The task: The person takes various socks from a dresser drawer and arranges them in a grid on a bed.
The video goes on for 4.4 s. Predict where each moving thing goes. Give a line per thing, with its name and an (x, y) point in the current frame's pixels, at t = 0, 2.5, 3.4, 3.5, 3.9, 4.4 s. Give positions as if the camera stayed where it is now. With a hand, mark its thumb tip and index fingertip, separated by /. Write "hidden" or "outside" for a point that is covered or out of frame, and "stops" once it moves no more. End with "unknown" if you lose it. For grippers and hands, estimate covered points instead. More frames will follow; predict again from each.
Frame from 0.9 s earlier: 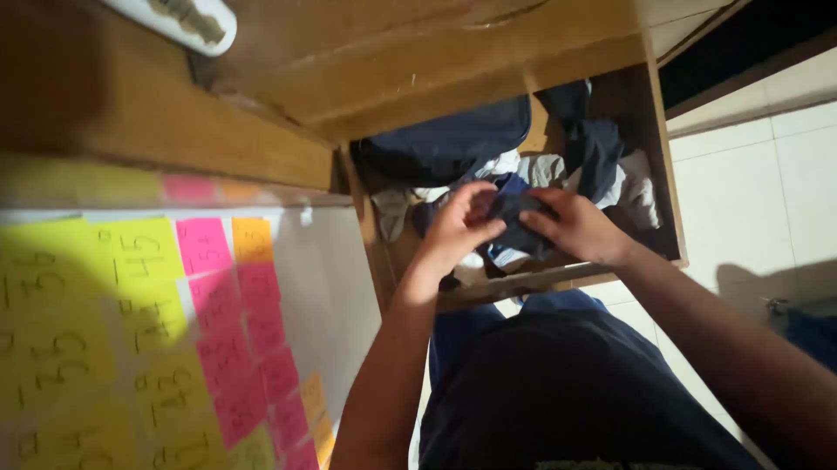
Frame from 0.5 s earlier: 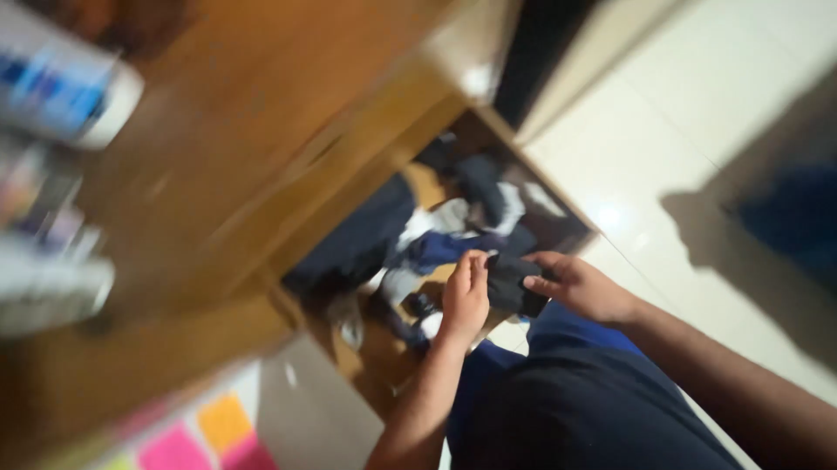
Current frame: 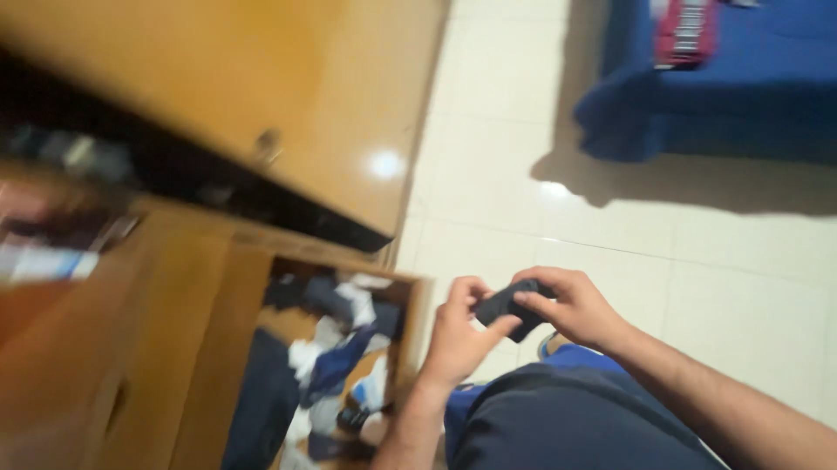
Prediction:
dark gray folded socks: (510, 308) outside stops
right hand: (519, 305)/(511, 292) outside (582, 361)/(544, 375) (522, 380)/(491, 392) (377, 417)/(366, 415) (351, 429)/(349, 407)

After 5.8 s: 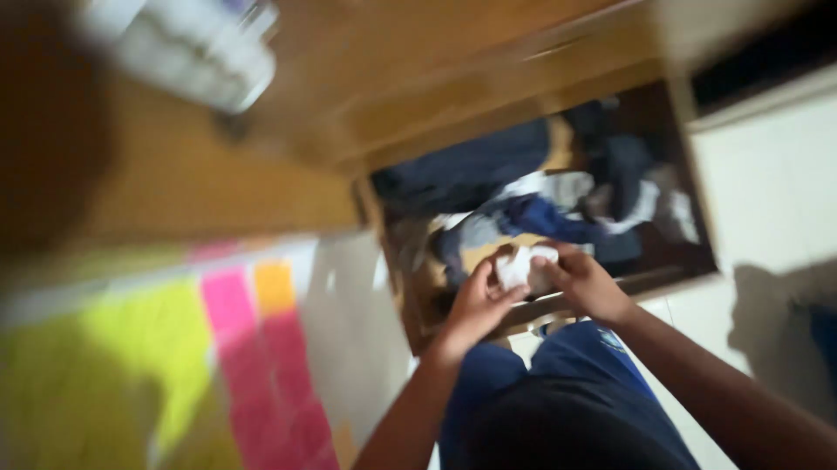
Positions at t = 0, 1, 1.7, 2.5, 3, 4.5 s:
white folded socks: (523, 266) outside outside outside hidden hidden
left hand: (516, 284)/(506, 259) outside outside outside outside (474, 427)/(465, 409)
right hand: (540, 261)/(531, 256) outside outside outside outside (464, 227)/(457, 207)

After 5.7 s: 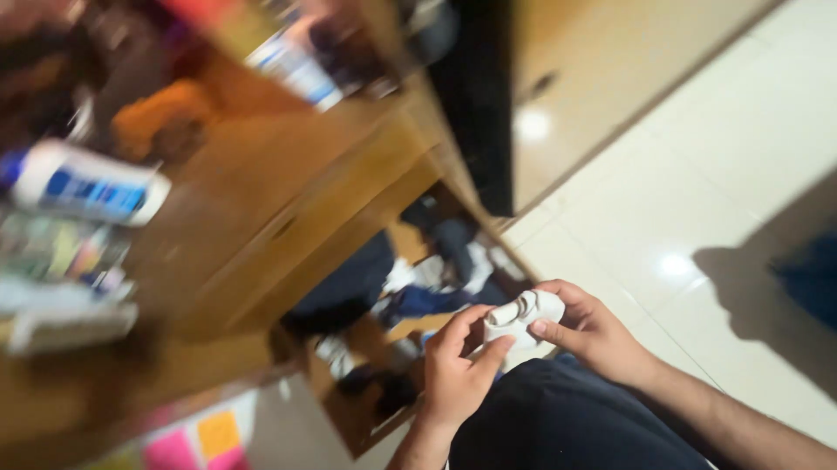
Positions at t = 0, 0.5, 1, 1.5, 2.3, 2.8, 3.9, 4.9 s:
white folded socks: (523, 317) (781, 295) outside outside outside hidden hidden hidden
left hand: (514, 339)/(496, 309) outside outside outside outside outside (416, 380)/(412, 377) (349, 333)/(348, 335)
right hand: (537, 325)/(527, 303) outside outside outside outside outside (474, 427)/(447, 413) (500, 433)/(489, 412)

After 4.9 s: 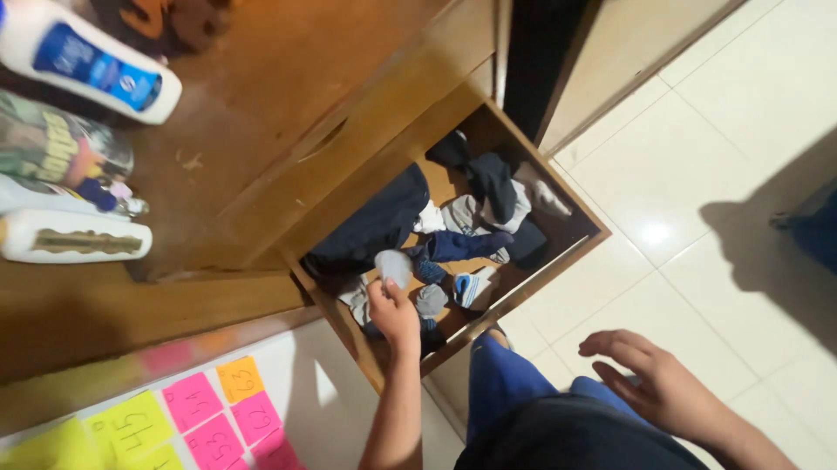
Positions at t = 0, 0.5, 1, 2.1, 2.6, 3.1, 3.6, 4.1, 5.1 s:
light gray folded socks: (392, 268) outside outside outside outside stops
long dark gray socks: (526, 243) (526, 243) (526, 243) (526, 243) (526, 243) (526, 243) (526, 243) (526, 243) (475, 249)
left hand: (390, 280)/(388, 283) outside outside unknown
right hand: (598, 373)/(583, 352) outside outside outside outside outside (732, 462)/(692, 444) (521, 281)/(508, 269) (493, 257)/(489, 255)

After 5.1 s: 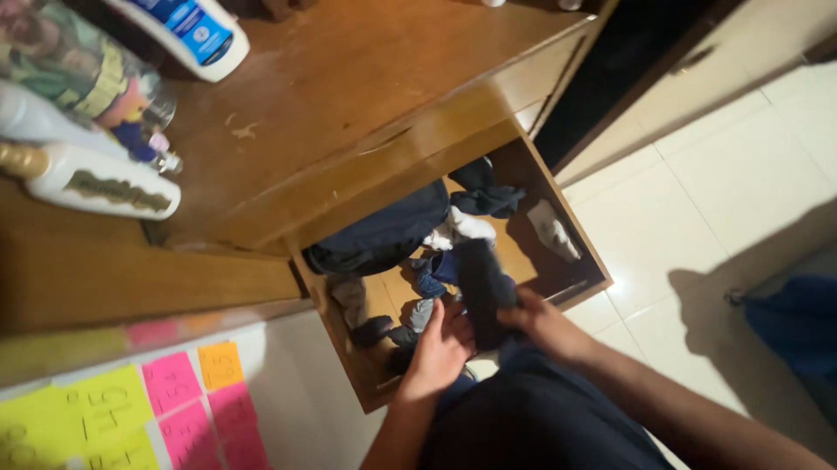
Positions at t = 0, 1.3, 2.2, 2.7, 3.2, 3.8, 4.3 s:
long dark gray socks: (484, 294) outside outside outside hidden hidden hidden
left hand: (438, 303)/(471, 300) outside outside outside outside outside outside/(656, 441)
right hand: (505, 308)/(498, 303) outside outside outside outside outside (590, 259)/(580, 230)

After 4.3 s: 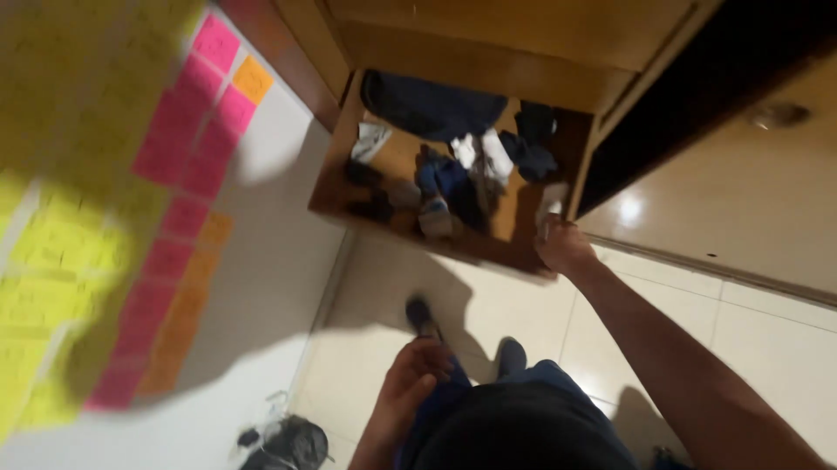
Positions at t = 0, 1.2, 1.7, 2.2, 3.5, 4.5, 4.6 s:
white socks with teal mark: (551, 209) (825, 450) outside outside outside hidden hidden
left hand: (431, 374)/(435, 339) (615, 376)/(634, 370) outside outside outside outside outside
right hand: (536, 239)/(550, 213) (603, 419)/(639, 412) outside outside outside outside outside

